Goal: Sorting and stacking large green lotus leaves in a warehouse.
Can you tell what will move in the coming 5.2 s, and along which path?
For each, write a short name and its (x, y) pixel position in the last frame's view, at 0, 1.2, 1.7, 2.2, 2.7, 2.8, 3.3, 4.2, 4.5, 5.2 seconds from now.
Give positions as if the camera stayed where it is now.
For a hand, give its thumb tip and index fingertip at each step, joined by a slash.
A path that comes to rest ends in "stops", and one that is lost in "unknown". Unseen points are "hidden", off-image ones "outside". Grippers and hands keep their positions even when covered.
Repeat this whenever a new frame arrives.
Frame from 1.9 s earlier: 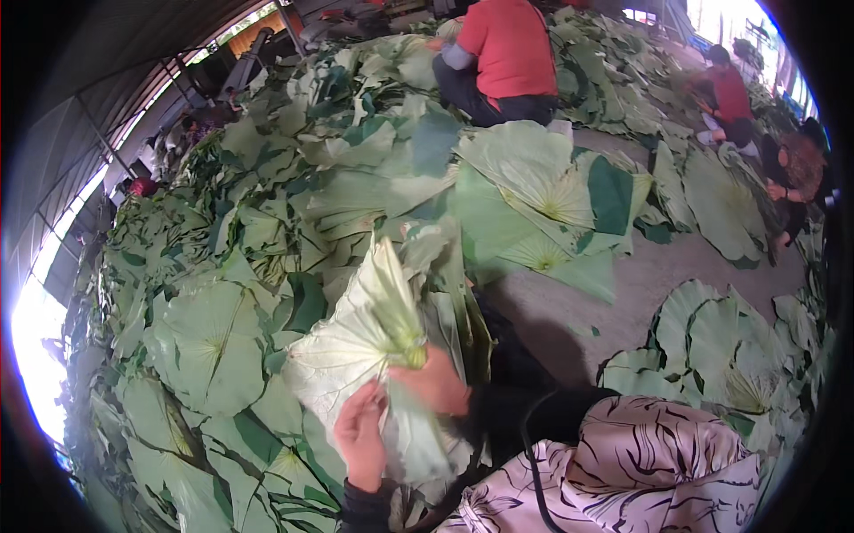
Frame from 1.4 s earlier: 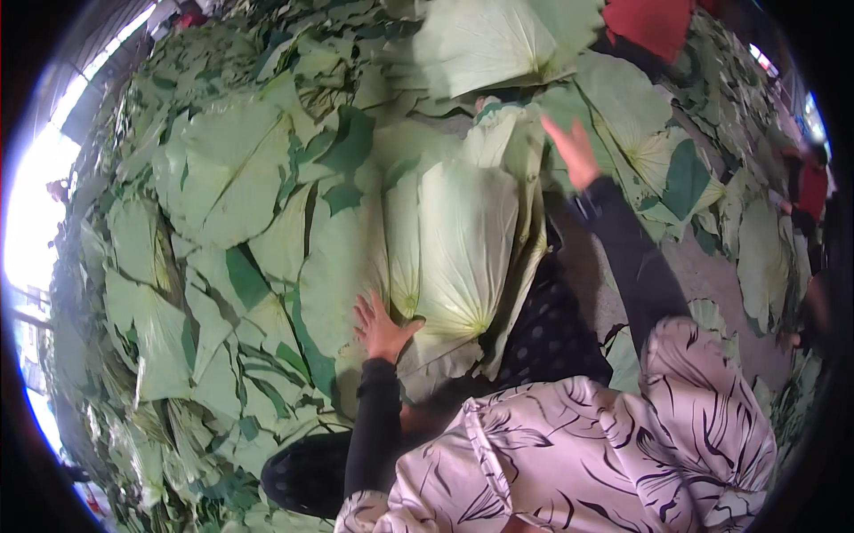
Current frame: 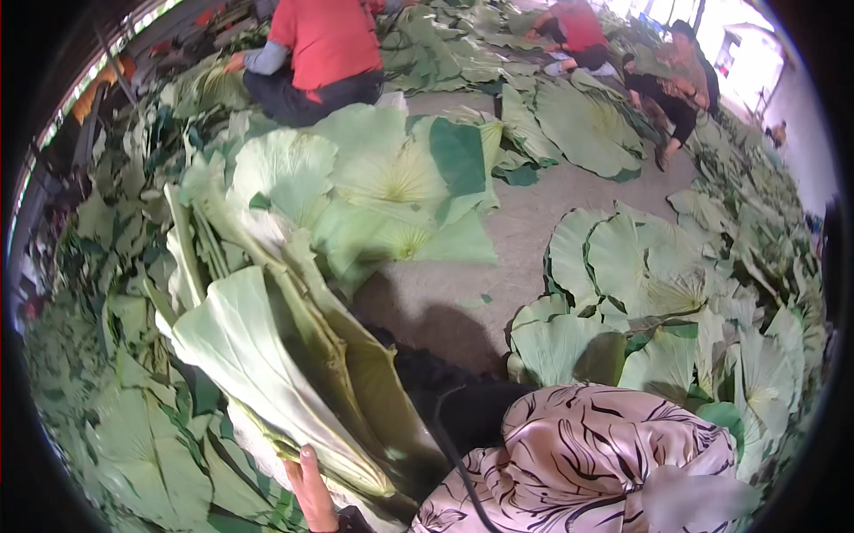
stack of folded lotus leaves: (294, 346) (549, 360) hidden hidden hidden hidden hidden hidden hidden hidden
round creased lotus leaf: (140, 460) (140, 460) (140, 460) (140, 460) (140, 460) (140, 460) (140, 460) (206, 507) (267, 510) (278, 506)
left hand: (304, 450)/(292, 441) (153, 308)/(160, 290) outside outside outside outside outside outside outside outside
right hand: (540, 179)/(535, 187) (595, 261)/(591, 261) (449, 285)/(442, 291) (441, 310)/(468, 339) (296, 323)/(301, 322) (236, 354)/(242, 351) (163, 376)/(159, 340) (195, 437)/(202, 433) (299, 440)/(302, 433) (317, 469)/(318, 463)

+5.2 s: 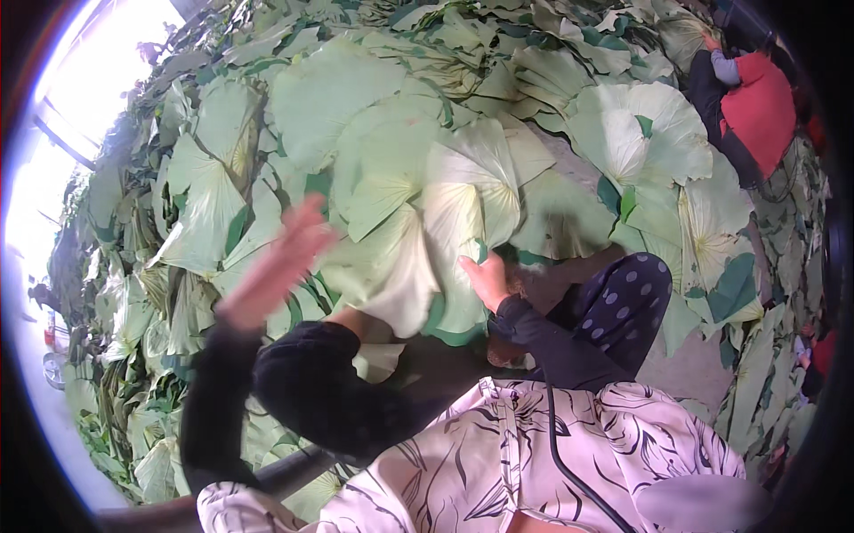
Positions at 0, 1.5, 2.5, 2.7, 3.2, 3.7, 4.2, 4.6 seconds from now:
round creased lotus leaf: (447, 233) (496, 254) (532, 212) (542, 210) (555, 187) (577, 165) (596, 190) (594, 187)
folded pale lotus leaf: hidden hidden (435, 245) (438, 244) (482, 241) (551, 231) (526, 263) (561, 218)
folded green lotus leaf: hidden hidden hidden hidden (422, 230) (450, 252) (448, 251) (495, 250)
left hand: (325, 240)/(324, 206) (425, 306)/(416, 273) (403, 273)/(381, 259) (418, 265)/(407, 248) (517, 301)/(524, 283) (415, 268)/(404, 257) (408, 271)/(397, 266) (485, 282)/(480, 264)
right hand: (465, 259)/(469, 257) (490, 288)/(492, 293) (541, 248)/(542, 253) (545, 243)/(547, 245) (548, 235)/(534, 239) (557, 241)/(576, 228) (544, 259)/(552, 253) (529, 263)/(526, 266)

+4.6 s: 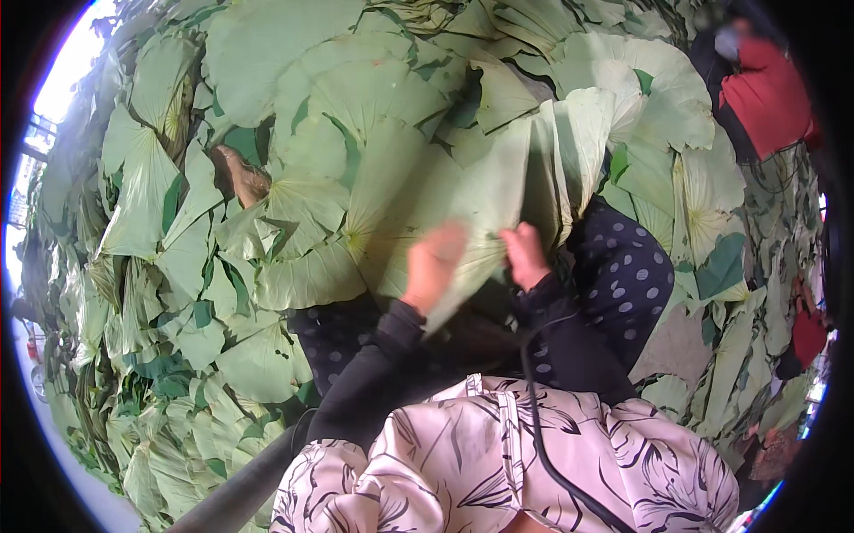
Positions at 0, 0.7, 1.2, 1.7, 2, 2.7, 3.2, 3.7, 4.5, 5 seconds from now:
fan-shaped lotus leaf with holes: (387, 187) (465, 163) (506, 173) (578, 141) (675, 122) (664, 155) (652, 151) (644, 154) (577, 148) (630, 136)
crumpled lotus leaf: (287, 216) (287, 216) (287, 216) (333, 150) (445, 201) (486, 215) (491, 214) hidden hidden hidden
small folded pale lotus leaf: hidden hidden hidden hidden hidden (545, 251) (545, 251) (545, 251) (374, 130) (486, 178)
left hand: (449, 248)/(442, 227) (485, 255)/(499, 234) (444, 254)/(439, 212) (307, 208)/(301, 201) (450, 296)/(456, 281) (451, 234)/(428, 212) (463, 242)/(449, 218) (483, 307)/(498, 286) (389, 190)/(388, 176) (506, 262)/(515, 242)
right hand: (501, 226)/(497, 229) (504, 215)/(495, 198) (538, 198)/(541, 190) (608, 175)/(614, 163) (703, 184)/(715, 181) (706, 223)/(712, 219) (703, 216)/(709, 211) (697, 212)/(705, 207) (605, 192)/(612, 180) (651, 179)/(652, 177)

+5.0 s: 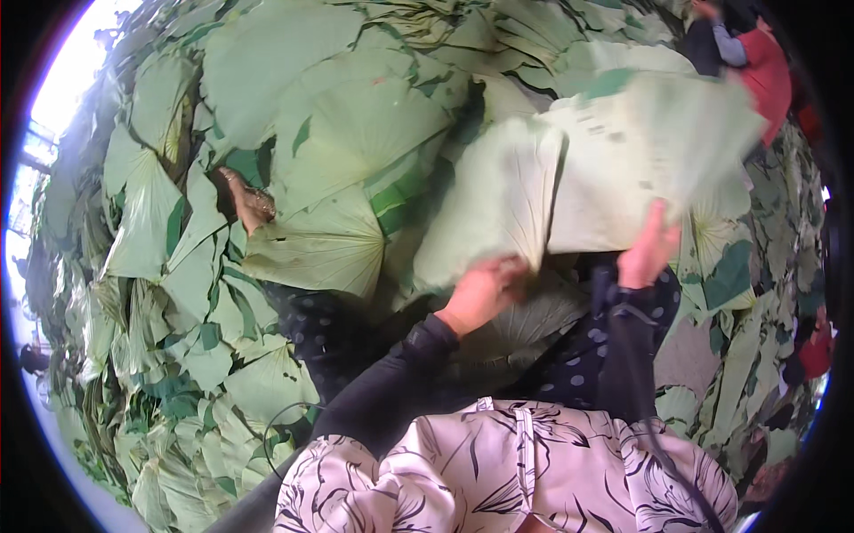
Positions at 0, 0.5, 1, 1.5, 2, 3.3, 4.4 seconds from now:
fan-shaped lotus leaf with holes: (640, 160) (640, 159) (672, 159) (637, 161) (652, 152) (622, 154) (638, 150)
small folded pale lotus leaf: (494, 200) (483, 250) hidden hidden hidden hidden hidden
fan-shaped olive lotus leaf: (320, 247) (306, 248) (484, 242) (497, 259) (497, 259) (497, 259) hidden
veined green lotus leaf: (354, 140) (354, 140) (354, 140) (378, 136) (485, 149) (464, 253) hidden
folded green lotus leaf: hidden hidden hidden hidden (324, 157) (312, 171) (402, 196)
left hand: (514, 288)/(523, 267) (376, 240)/(369, 223) (495, 285)/(500, 253) (320, 166)/(284, 185) (477, 269)/(502, 260) (331, 240)/(308, 228) (386, 265)/(400, 241)
right hand: (661, 202)/(661, 199) (700, 219)/(703, 213) (714, 226)/(718, 221) (699, 224)/(712, 222) (697, 218)/(704, 212) (688, 207)/(700, 202) (675, 202)/(677, 195)

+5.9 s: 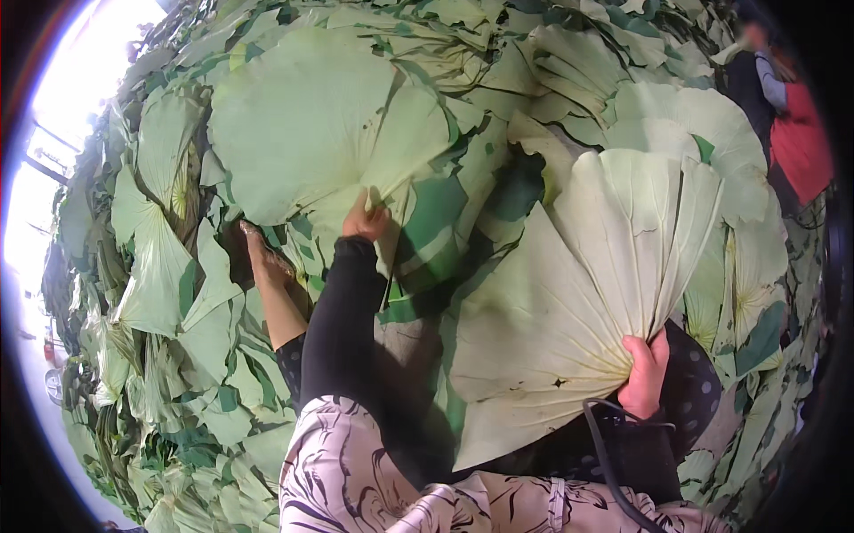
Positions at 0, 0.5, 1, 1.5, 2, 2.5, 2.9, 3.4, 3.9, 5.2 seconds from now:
fan-shaped lotus leaf with holes: (587, 286) (591, 289) (555, 318) (567, 307) (601, 284) (627, 232) (647, 238) (629, 249) hidden hidden
folded green lotus leaf: (407, 147) (427, 272) hidden hidden hidden hidden hidden hidden hidden hidden
broad gray-green lotus leaf: (300, 123) (359, 187) (380, 225) (362, 202) (575, 363) (524, 308) (537, 301) (549, 379) (517, 481) (568, 493)
broad pale green lotus leaf: hidden hidden (372, 97) (372, 97) (372, 97) (338, 145) (356, 154) (460, 257) (565, 309) (597, 307)
bunch of dark-edged lotus leaves: hidden hidden hidden hidden (419, 248) (419, 248) (419, 248) (419, 248) (419, 248) (400, 203)
left hand: (380, 200)/(382, 199) (394, 291)/(379, 282) (459, 270)/(430, 239) (340, 251)/(336, 242) (468, 325)/(463, 309) (364, 208)/(375, 213) (371, 203)/(367, 202) (433, 307)/(451, 281) (565, 386)/(572, 354) (343, 262)/(349, 228)
right hand: (636, 340)/(643, 307) (619, 336)/(630, 307) (591, 336)/(604, 307) (623, 335)/(636, 307) (608, 331)/(621, 305) (583, 339)/(598, 308) (597, 340)/(612, 308) (583, 333)/(597, 306) (570, 344)/(596, 312) (603, 341)/(613, 315)

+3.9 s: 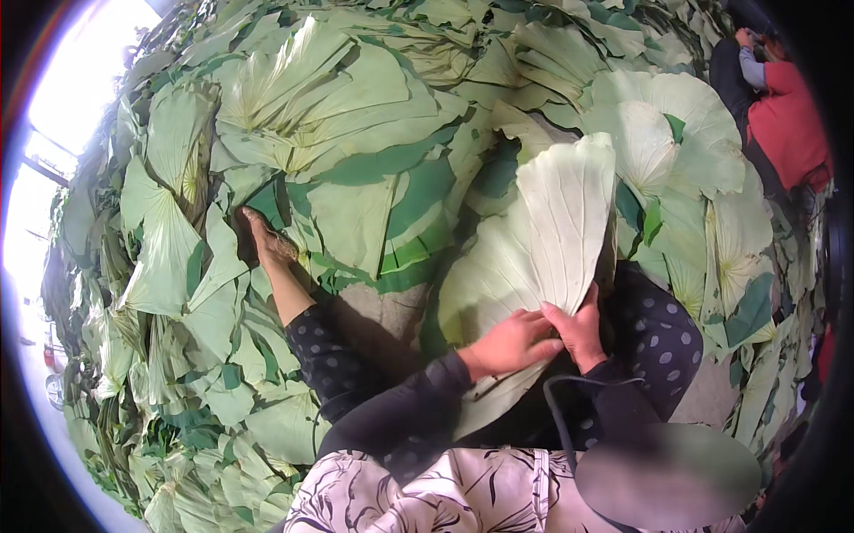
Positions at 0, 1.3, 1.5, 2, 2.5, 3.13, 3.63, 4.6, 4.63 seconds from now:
broad gray-green lotus leaf: (500, 397) (520, 384) (516, 385) (508, 388) (501, 390) (496, 378) (509, 388) hidden hidden
broad pale green lotus leaf: (534, 253) (566, 253) (541, 243) (569, 272) (532, 244) (528, 249) (529, 254) hidden hidden
bunch of dark-edged lotus leaves: (380, 213) (384, 179) (369, 192) (366, 73) (219, 308) hidden hidden hidden hidden
large folded green lotus leaf: hidden hidden hidden hidden (319, 260) (373, 263) (326, 181) (730, 191) (738, 188)
left hand: (547, 342)/(552, 312) (332, 240)/(338, 208) (321, 257)/(324, 226) (504, 237)/(495, 243) (248, 336)/(237, 321) (332, 234)/(307, 210) (278, 244)/(277, 226) (482, 337)/(488, 320) (448, 311)/(451, 294)
right hand: (549, 302)/(573, 274) (581, 299)/(588, 274) (534, 292)/(545, 282) (626, 312)/(642, 299) (588, 282)/(596, 250) (585, 292)/(592, 253) (581, 286)/(589, 250) (710, 302)/(725, 275) (706, 302)/(721, 275)

